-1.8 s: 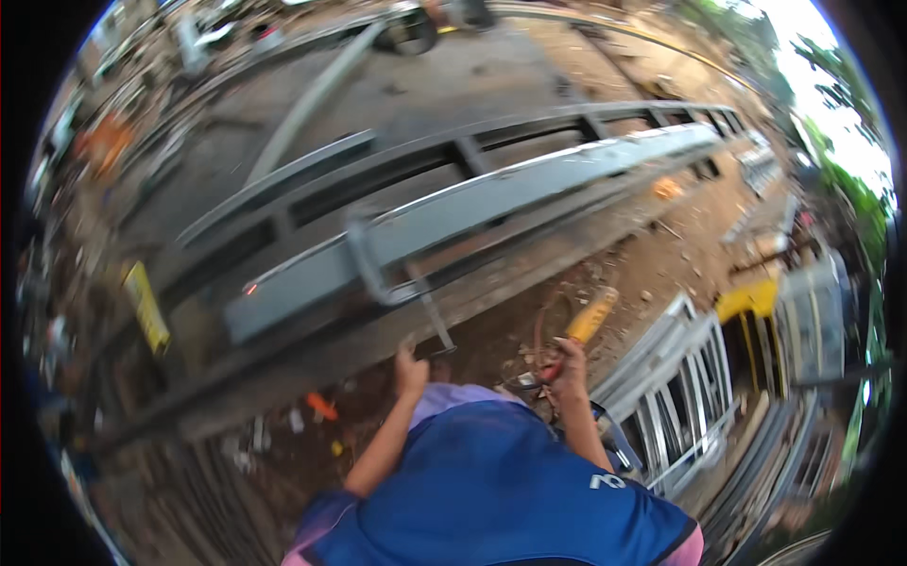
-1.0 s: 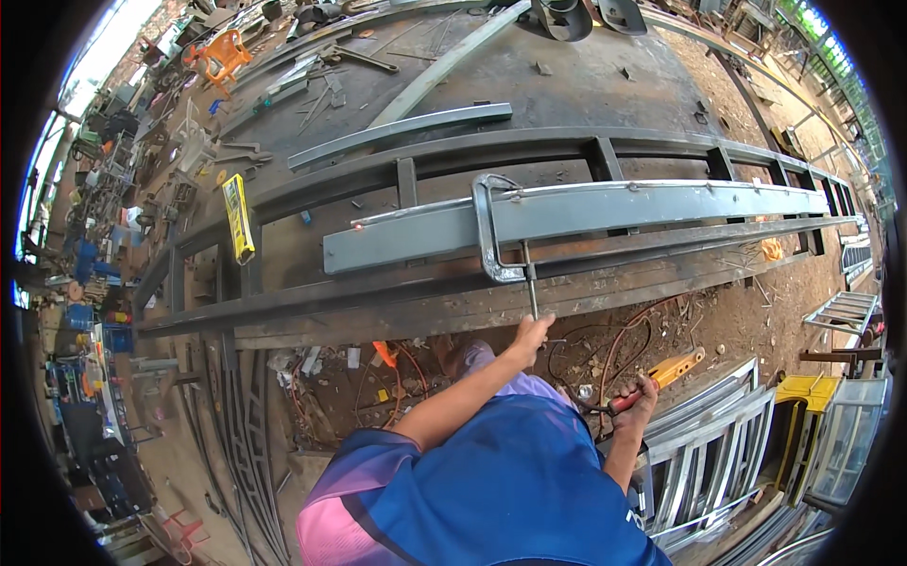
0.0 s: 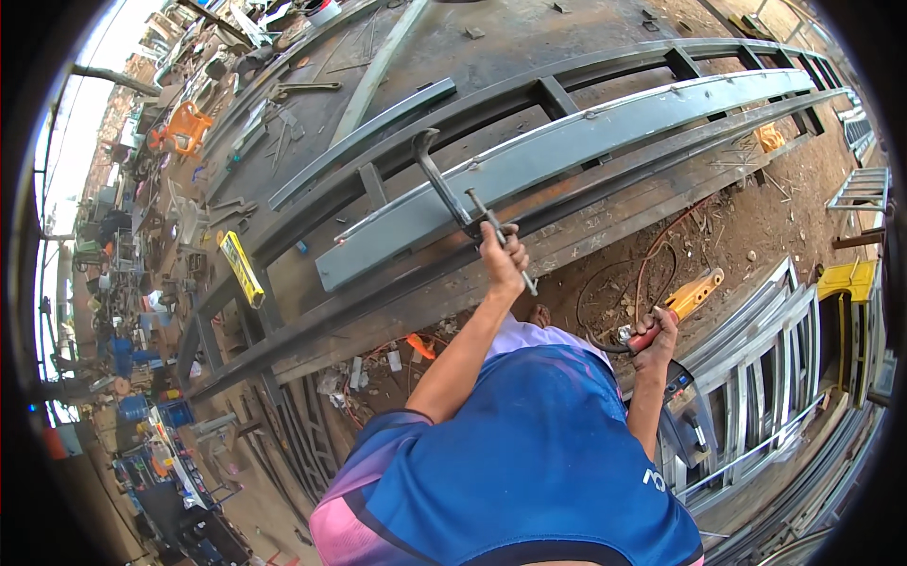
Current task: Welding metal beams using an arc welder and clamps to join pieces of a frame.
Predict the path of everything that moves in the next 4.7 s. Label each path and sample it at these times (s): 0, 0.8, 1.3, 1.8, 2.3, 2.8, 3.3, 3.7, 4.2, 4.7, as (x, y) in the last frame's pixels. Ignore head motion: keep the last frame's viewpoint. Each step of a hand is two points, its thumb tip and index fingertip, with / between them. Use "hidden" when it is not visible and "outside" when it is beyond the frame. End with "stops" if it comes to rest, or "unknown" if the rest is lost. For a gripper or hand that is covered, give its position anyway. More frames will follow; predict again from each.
metal C-clamp: (465, 215) (298, 305) (280, 353) (279, 350) (267, 341) stops
yellow and red electrode holder: (677, 308) (653, 284) (624, 273) (600, 292) (576, 330) (590, 400) (646, 338) (680, 341) (684, 357) (672, 304)
left hand: (482, 223)/(509, 233) (304, 335)/(335, 338) (299, 356)/(315, 364) (307, 333)/(321, 339) (350, 335)/(353, 339) (382, 358)/(380, 359) (424, 334)/(421, 334) (432, 336)/(431, 336) (455, 331)/(461, 348) (442, 395)/(455, 385)
right hand: (658, 308)/(657, 317) (635, 284)/(636, 293) (604, 268)/(607, 280) (580, 288)/(584, 298) (550, 337)/(555, 342) (577, 391)/(574, 395) (627, 337)/(626, 340) (664, 339)/(661, 342) (674, 356)/(672, 358) (664, 308)/(665, 310)

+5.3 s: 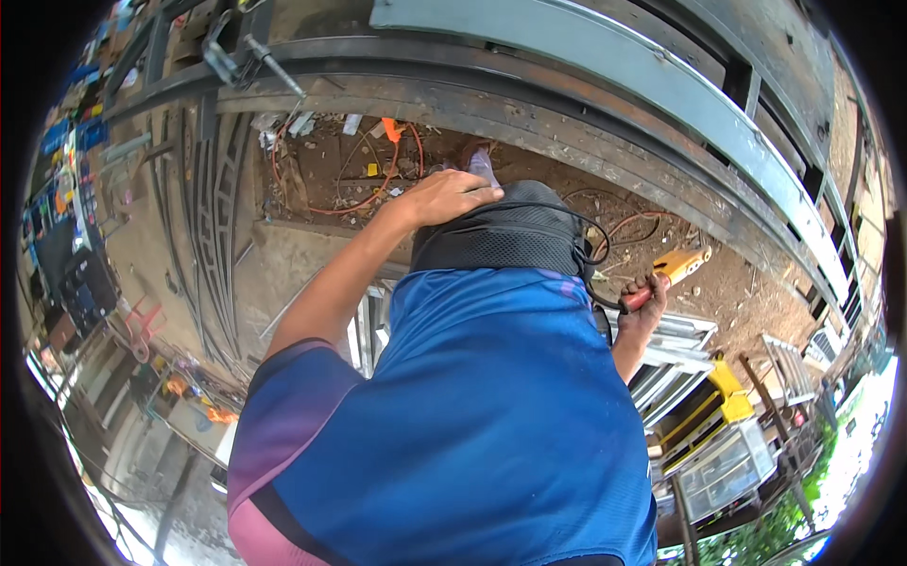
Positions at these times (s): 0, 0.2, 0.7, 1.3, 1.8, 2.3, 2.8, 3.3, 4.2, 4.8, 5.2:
yellow and red electrode holder: (667, 275) (661, 280) (646, 279) (627, 295) (620, 297) (615, 301) (611, 304) (612, 302) (616, 293) stops
left hand: (498, 195)/(482, 195) (487, 191)/(473, 192) (539, 179)/(531, 190) (521, 199)/(511, 198) (522, 201)/(516, 200) (519, 198)/(503, 202) (514, 193)/(497, 201) (501, 168)/(492, 159) (426, 208)/(471, 158) stops
right hand: (655, 275)/(652, 278) (649, 279)/(645, 281) (632, 278)/(626, 281) (612, 289)/(607, 290) (607, 292)/(602, 292) (600, 295)/(596, 296) (597, 299)/(591, 298) (596, 297)/(593, 295) (601, 289)/(596, 290) (597, 290)/(592, 290) unknown

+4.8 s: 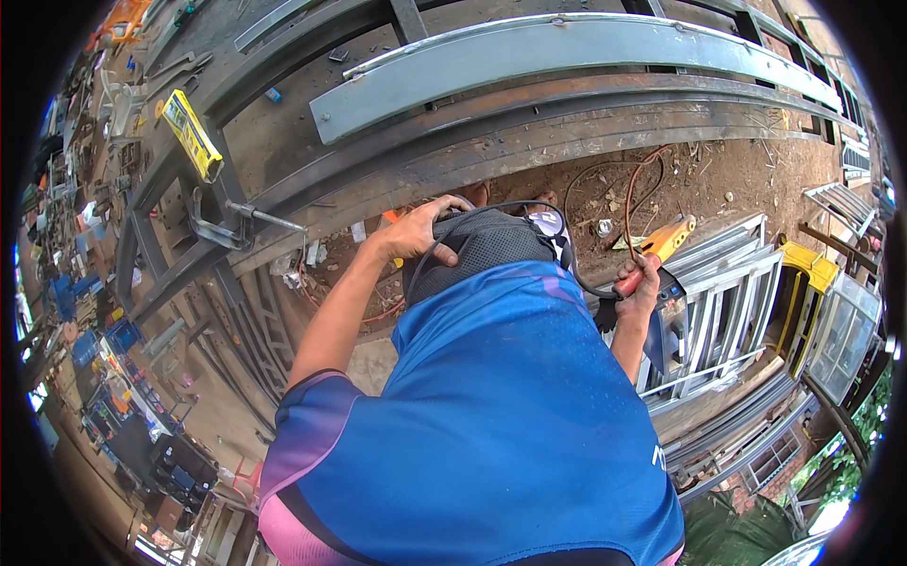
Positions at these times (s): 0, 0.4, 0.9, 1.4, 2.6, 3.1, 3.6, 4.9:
yellow and red electrode holder: (656, 252) (655, 250) (653, 247) (647, 267) (648, 268) (649, 265) (651, 268) (661, 232)
left hand: (456, 270)/(470, 211) (455, 274)/(470, 208) (518, 234)/(526, 224) (534, 233)/(532, 237) (521, 247)/(527, 237) (527, 239)/(528, 243) (505, 232)/(498, 230) (488, 222)/(491, 210)

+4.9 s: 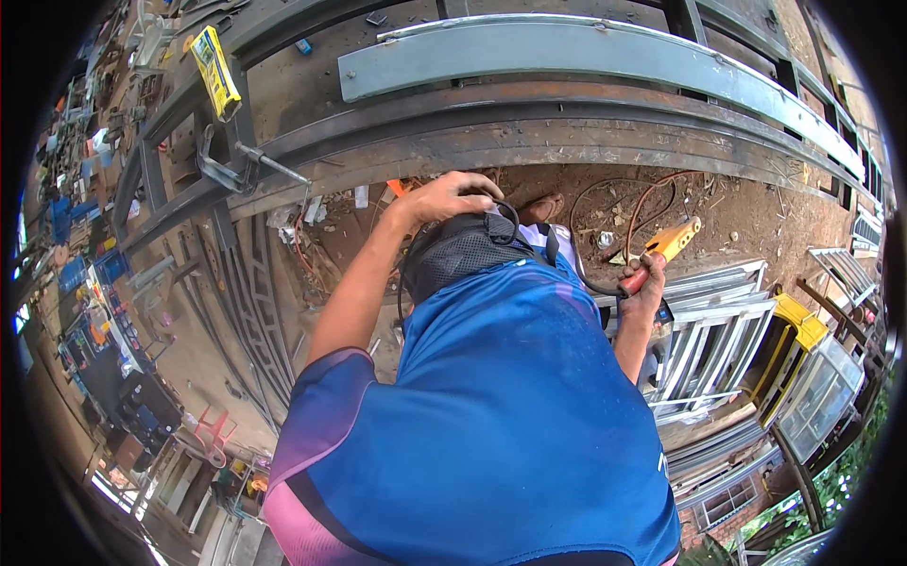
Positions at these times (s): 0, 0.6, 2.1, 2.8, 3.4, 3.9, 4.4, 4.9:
yellow and red electrode holder: (662, 252) (660, 259) (652, 235) (647, 246) (635, 280) (637, 267) (676, 268) (652, 244)
left hand: (493, 206)/(499, 195) (476, 228)/(477, 215) (420, 251)/(432, 218) (419, 176)/(430, 139) (493, 192)/(497, 184) (452, 183)/(456, 175) (400, 188)/(402, 184) (594, 262)/(590, 245)
right hand: (647, 254)/(644, 257) (647, 259)/(645, 262) (633, 241)/(633, 244) (625, 248)/(623, 252) (608, 272)/(609, 276) (617, 256)/(617, 260) (651, 260)/(651, 262) (624, 242)/(619, 240)

